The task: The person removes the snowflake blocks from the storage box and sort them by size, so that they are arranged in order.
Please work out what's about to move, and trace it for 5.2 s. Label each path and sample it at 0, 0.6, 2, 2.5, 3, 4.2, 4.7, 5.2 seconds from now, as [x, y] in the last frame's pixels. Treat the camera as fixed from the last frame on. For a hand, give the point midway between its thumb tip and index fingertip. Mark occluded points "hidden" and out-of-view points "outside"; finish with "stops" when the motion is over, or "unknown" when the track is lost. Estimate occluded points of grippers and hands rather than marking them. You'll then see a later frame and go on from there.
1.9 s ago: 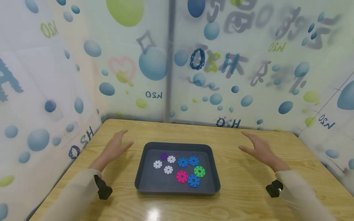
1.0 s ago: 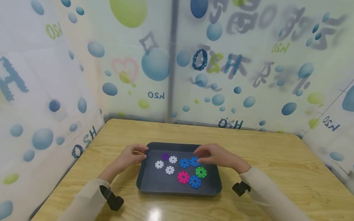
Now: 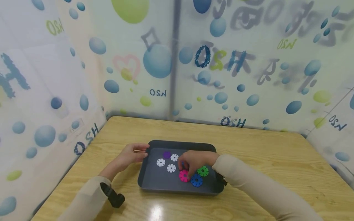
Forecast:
pink snowflake block: [185, 176] [186, 175] [229, 165] [227, 171] stops
right hand: [181, 174] [182, 173] [227, 163] [223, 168] [223, 169] [205, 165] [194, 168] [192, 177]

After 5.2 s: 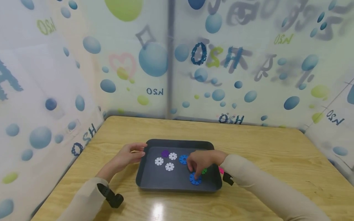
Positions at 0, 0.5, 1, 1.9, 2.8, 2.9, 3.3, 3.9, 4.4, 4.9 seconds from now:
blue snowflake block: [195, 179] [195, 178] [195, 178] [196, 166] [227, 157] [229, 157] [237, 166] [238, 171] stops
right hand: [190, 175] [191, 177] [190, 176] [193, 164] [225, 155] [227, 156] [234, 164] [234, 168] stops

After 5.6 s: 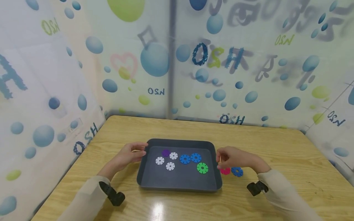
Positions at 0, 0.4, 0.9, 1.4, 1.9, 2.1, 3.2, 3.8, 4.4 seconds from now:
green snowflake block: [202, 168] [202, 168] [202, 168] [202, 168] [202, 168] [202, 168] [202, 167] [204, 166] [213, 162]
right hand: [216, 166] [204, 166] [198, 166] [198, 167] [198, 168] [198, 168] [198, 166] [199, 165] [209, 162]

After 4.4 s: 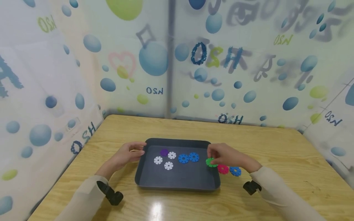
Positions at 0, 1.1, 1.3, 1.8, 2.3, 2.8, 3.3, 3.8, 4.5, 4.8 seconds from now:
green snowflake block: [212, 162] [241, 162] [245, 164] [249, 173] stops
right hand: [207, 162] [238, 160] [242, 162] [243, 169] [242, 170] [243, 168] [234, 163] [218, 161] [201, 160] [198, 160]

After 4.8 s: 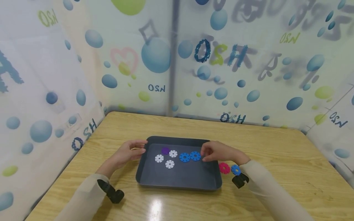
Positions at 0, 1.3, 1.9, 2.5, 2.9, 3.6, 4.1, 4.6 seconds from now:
blue snowflake block: [195, 156] [195, 156] [195, 156] [196, 156] [198, 155] [231, 151] [251, 164] [263, 173]
right hand: [200, 159] [192, 154] [191, 156] [192, 155] [195, 151] [229, 148] [247, 161] [257, 168]

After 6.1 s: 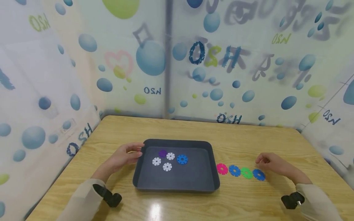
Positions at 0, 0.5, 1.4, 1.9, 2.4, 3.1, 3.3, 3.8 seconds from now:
right hand: [253, 165] [230, 162] [191, 162] [181, 157] [178, 159] [179, 159] [179, 157] [180, 156]

